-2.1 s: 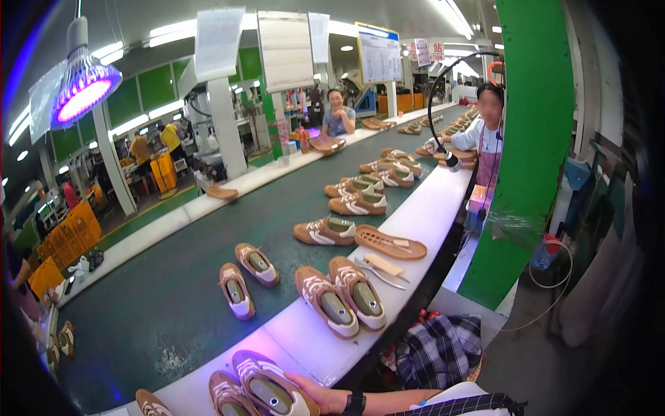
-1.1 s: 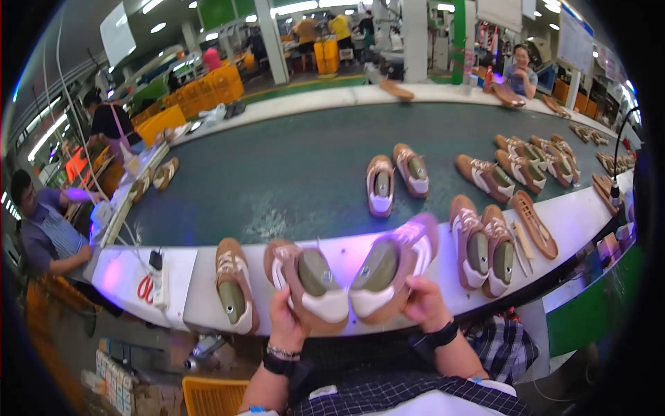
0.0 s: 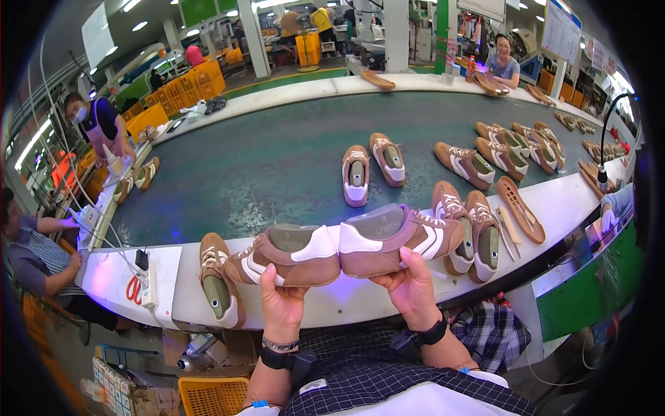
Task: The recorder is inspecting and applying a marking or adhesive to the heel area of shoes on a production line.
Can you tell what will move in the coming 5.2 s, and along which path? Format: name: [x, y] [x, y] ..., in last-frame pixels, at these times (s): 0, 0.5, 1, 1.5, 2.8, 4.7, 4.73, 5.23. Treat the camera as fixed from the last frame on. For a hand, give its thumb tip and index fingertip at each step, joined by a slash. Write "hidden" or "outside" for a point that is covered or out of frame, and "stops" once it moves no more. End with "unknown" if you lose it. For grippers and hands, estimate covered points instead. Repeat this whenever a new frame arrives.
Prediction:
brown sneaker with white stripes: [283, 259] [284, 258] [284, 260] [304, 237] [253, 281] [247, 269] stops
brown sneaker with white stripes: [400, 240] [399, 241] [404, 240] [437, 228] [438, 251] [452, 245] stops
brown sneaker with white stripes: [355, 175] [355, 175] [355, 175] [355, 175] [355, 175] [336, 193] [334, 198] [295, 290]
left hand: [270, 265]/[276, 248] [270, 266]/[279, 250] [274, 269]/[280, 253] [298, 248]/[302, 230] [227, 292]/[256, 278] [255, 301]/[236, 279] [264, 299]/[245, 273] [270, 292]/[299, 285]
right hand: [406, 248]/[386, 238] [404, 250]/[385, 240] [401, 252]/[388, 240] [434, 242]/[418, 230] [473, 274]/[447, 277] [349, 205]/[346, 199] [349, 218]/[345, 208] [341, 156]/[351, 149]

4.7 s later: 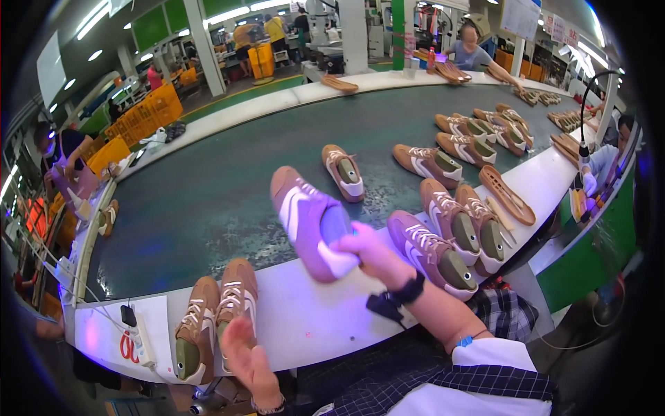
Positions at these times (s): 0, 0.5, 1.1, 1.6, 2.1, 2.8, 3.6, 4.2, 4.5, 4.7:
brown sneaker with white stripes: [313, 223] [291, 323] [289, 319] [286, 321] [305, 320] [312, 292] [311, 316] [315, 323] [283, 305] [274, 294]
brown sneaker with white stripes: [343, 173] [343, 173] [336, 173] [349, 166] [372, 283] [368, 260] [368, 281] [383, 309] [395, 251] [402, 246]
thin translucent marking pen with blue tip: hidden hidden hidden hidden hidden [408, 310] [420, 291] [434, 269] [440, 258] [444, 261]
left hand: [262, 345]/[235, 321] [264, 331]/[293, 317] [268, 336]/[307, 324] [264, 336]/[302, 312] [277, 341]/[322, 303] [299, 327]/[309, 289] [289, 338]/[306, 321] [283, 331]/[309, 312] [252, 310]/[258, 281] [245, 302]/[252, 278]
right hand: [334, 244]/[327, 233] [313, 177]/[323, 167] [336, 178]/[338, 178] [383, 194]/[357, 180] [405, 321]/[386, 276] [378, 323]/[392, 264] [403, 298]/[386, 274] [391, 294]/[367, 296] [408, 251]/[389, 239] [414, 245]/[394, 231]

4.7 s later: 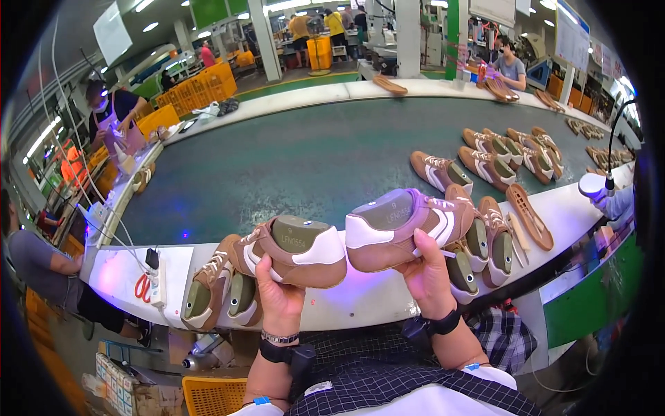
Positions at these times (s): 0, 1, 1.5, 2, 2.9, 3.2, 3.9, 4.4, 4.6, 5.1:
brown sneaker with white stripes: [290, 252] [292, 249] [287, 253] [287, 255] [335, 279] [321, 271] [298, 261] [295, 283] [311, 290] [338, 261]
brown sneaker with white stripes: [407, 229] [414, 235] [417, 235] [418, 234] [371, 265] stops
thin translucent marking pen with blue tip: [445, 254] [439, 259] hidden hidden [399, 325] [374, 299] [345, 284] [374, 275] [392, 255] [427, 206]
left hand: [263, 254]/[274, 239] [273, 252]/[278, 239] [276, 259]/[275, 243] [280, 262]/[277, 244] [289, 270]/[328, 258] [294, 304]/[311, 301] [302, 290]/[284, 223] [315, 313]/[290, 254] [319, 315]/[306, 274] [348, 279]/[329, 243]
right hand: [418, 231]/[405, 218] [420, 239]/[406, 229] [417, 244]/[411, 227] [417, 244]/[412, 226] [357, 327]/[369, 260] [334, 302]/[337, 245] [315, 291]/[311, 235] [335, 291]/[324, 244] [371, 251]/[350, 229] [401, 218]/[386, 218]

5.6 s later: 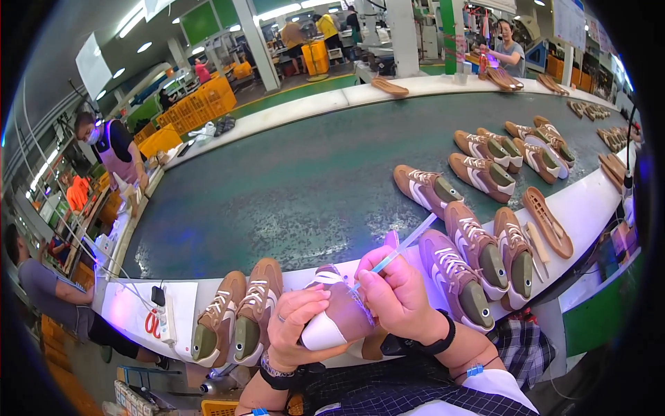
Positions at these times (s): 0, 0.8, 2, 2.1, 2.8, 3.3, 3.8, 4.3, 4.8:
brown sneaker with white stripes: [336, 311] [332, 313] [328, 312] [328, 313] [324, 310] [320, 308] [313, 300] [305, 286] [305, 279]
thin translucent marking pen with blue tip: [396, 252] [372, 249] [385, 261] [386, 261] [385, 262] [388, 268] [383, 265] [373, 250] [374, 241]
left hand: [351, 330]/[327, 302] [347, 334]/[324, 304] [345, 332]/[321, 302] [345, 331]/[321, 302] [343, 326]/[313, 296] [340, 325]/[311, 292] [332, 317]/[305, 281] [326, 305]/[297, 268] [323, 299]/[297, 260]
right hand: [364, 275]/[358, 273] [346, 277]/[345, 277] [350, 286]/[349, 283] [351, 286]/[349, 283] [348, 284]/[346, 282] [347, 287]/[345, 286] [343, 281]/[340, 280] [336, 263]/[335, 263] [334, 255]/[330, 256]

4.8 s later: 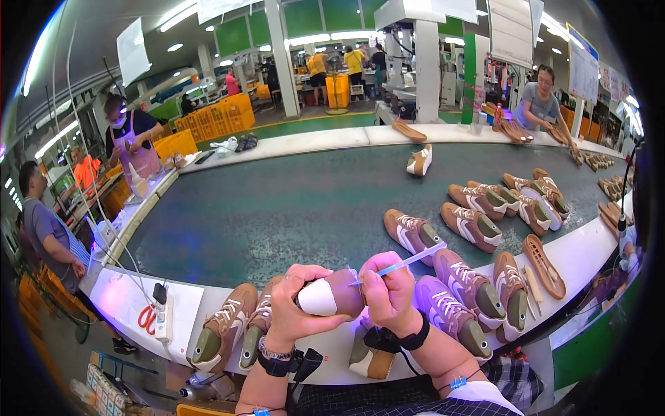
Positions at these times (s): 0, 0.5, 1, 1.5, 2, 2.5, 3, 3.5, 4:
brown sneaker with white stripes: [331, 294] [329, 292] [328, 288] [329, 283] [325, 278] [339, 293] [345, 292] [344, 295] [347, 328]
thin translucent marking pen with blue tip: [400, 264] [398, 263] [398, 265] [402, 266] [399, 276] [412, 265] [416, 268] [416, 273] [411, 310]
left hand: [345, 314]/[327, 276] [343, 312]/[325, 274] [343, 307]/[323, 268] [345, 302]/[325, 264] [341, 296]/[322, 259] [341, 318]/[347, 271] [345, 319]/[353, 272] [343, 322]/[353, 274] [341, 346]/[356, 310]
right hand: [364, 274]/[361, 275] [362, 273]/[360, 272] [365, 272]/[362, 271] [369, 271]/[368, 270] [362, 279]/[361, 278] [386, 275]/[382, 275] [384, 278]/[381, 279] [382, 285]/[379, 287] [394, 308]/[379, 311]

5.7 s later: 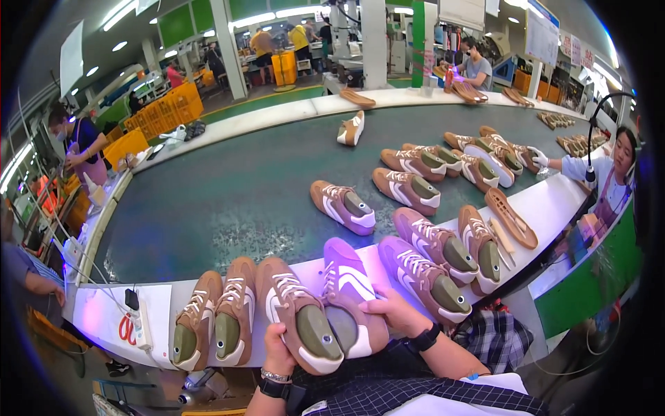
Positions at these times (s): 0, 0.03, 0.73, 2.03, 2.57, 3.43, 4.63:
brown sneaker with white stripes: [298, 314] [299, 316] [279, 299] [271, 281] [271, 279] [264, 293] [199, 229]
brown sneaker with white stripes: [351, 296] [351, 299] [366, 269] [388, 252] [388, 251] [390, 258] [261, 169]
left hand: [278, 323]/[298, 306] [277, 324]/[300, 308] [254, 303]/[263, 273] [252, 288]/[259, 270] [253, 287]/[260, 270] [253, 303]/[253, 279] [266, 297]/[270, 283]
right hand: [359, 302]/[353, 290] [361, 303]/[350, 292] [381, 269]/[359, 261] [385, 259]/[369, 248] [384, 259]/[368, 250] [388, 276]/[379, 254] [253, 181]/[258, 193]

